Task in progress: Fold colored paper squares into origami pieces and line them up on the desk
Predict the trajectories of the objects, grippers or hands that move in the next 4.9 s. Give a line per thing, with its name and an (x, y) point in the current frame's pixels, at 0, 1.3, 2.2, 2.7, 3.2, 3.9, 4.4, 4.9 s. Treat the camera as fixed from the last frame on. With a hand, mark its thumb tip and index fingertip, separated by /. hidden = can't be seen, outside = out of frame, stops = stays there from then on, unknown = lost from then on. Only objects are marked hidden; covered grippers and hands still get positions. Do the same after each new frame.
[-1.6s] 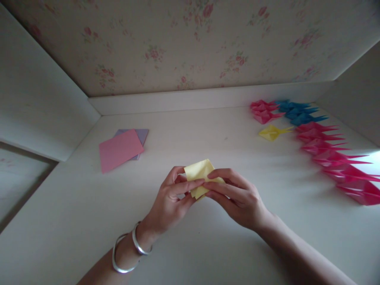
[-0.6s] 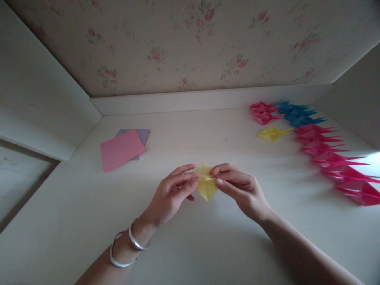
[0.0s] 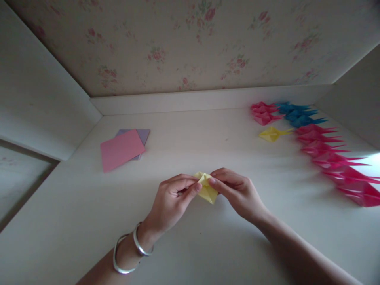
yellow origami paper: (207, 188) (210, 177) (210, 184) (204, 180) (202, 179) (201, 186) stops
left hand: (201, 187)/(207, 183) (196, 186)/(200, 178) (193, 184)/(199, 179) (203, 199)/(209, 186) (198, 195)/(207, 184) (202, 195)/(210, 191) (202, 194)/(212, 191) (202, 188)/(203, 201)
right hand: (210, 180)/(208, 188) (218, 180)/(216, 182) (220, 178)/(219, 182) (213, 193)/(209, 186) (210, 194)/(207, 187) (210, 195)/(209, 196) (209, 188)/(208, 195) (208, 185)/(206, 190)

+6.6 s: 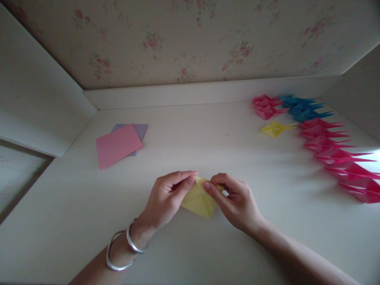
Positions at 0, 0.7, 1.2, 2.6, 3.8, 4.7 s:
yellow origami paper: (199, 198) (205, 199) (209, 200) (208, 194) (211, 201) (211, 195)
left hand: (194, 179)/(199, 175) (197, 186)/(198, 176) (199, 187)/(200, 182) (195, 183)/(197, 181) (200, 185)/(204, 190) (198, 185)/(200, 185)
right hand: (206, 185)/(209, 191) (207, 184)/(209, 187) (206, 185)/(209, 186) (214, 173)/(213, 174) (208, 184)/(206, 185) (207, 183)/(203, 170)

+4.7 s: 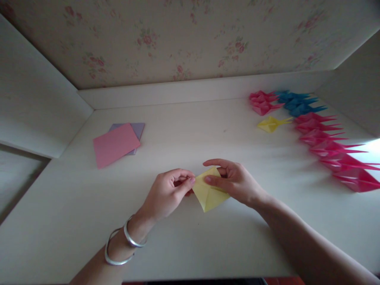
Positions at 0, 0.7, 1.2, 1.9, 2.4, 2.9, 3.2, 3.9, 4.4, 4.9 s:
yellow origami paper: (210, 190) (209, 181) (209, 179) (205, 170) (201, 164) (204, 163) (204, 164) (206, 177) (208, 177) (206, 171)
left hand: (197, 180)/(198, 181) (195, 179)/(197, 174) (196, 176)/(200, 181) (191, 172)/(191, 176) (187, 168)/(188, 171) (192, 171)/(192, 171) (200, 181)/(201, 185) (194, 175)/(195, 173) (197, 185)/(199, 174) (198, 190)/(205, 186)
right hand: (206, 178)/(202, 166) (204, 179)/(202, 171) (203, 179)/(203, 159) (200, 180)/(202, 160) (203, 182)/(203, 160) (203, 176)/(200, 172) (206, 170)/(207, 173) (205, 175)/(204, 179) (213, 178)/(207, 171) (215, 186)/(212, 181)

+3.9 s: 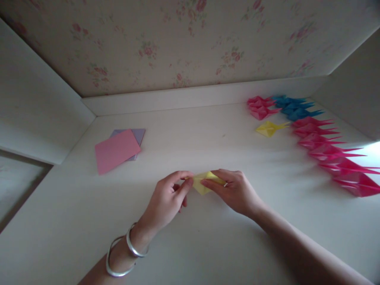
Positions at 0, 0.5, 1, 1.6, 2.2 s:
yellow origami paper: (205, 182) (207, 183) (205, 177) (200, 175) (200, 176)
left hand: (194, 181)/(195, 178) (196, 191)/(198, 180) (197, 196)/(204, 192) (193, 183)/(193, 168) (192, 184)/(196, 170)
right hand: (204, 181)/(203, 184) (212, 184)/(206, 177) (214, 192)/(211, 187) (210, 178)/(209, 182) (209, 175)/(208, 177)

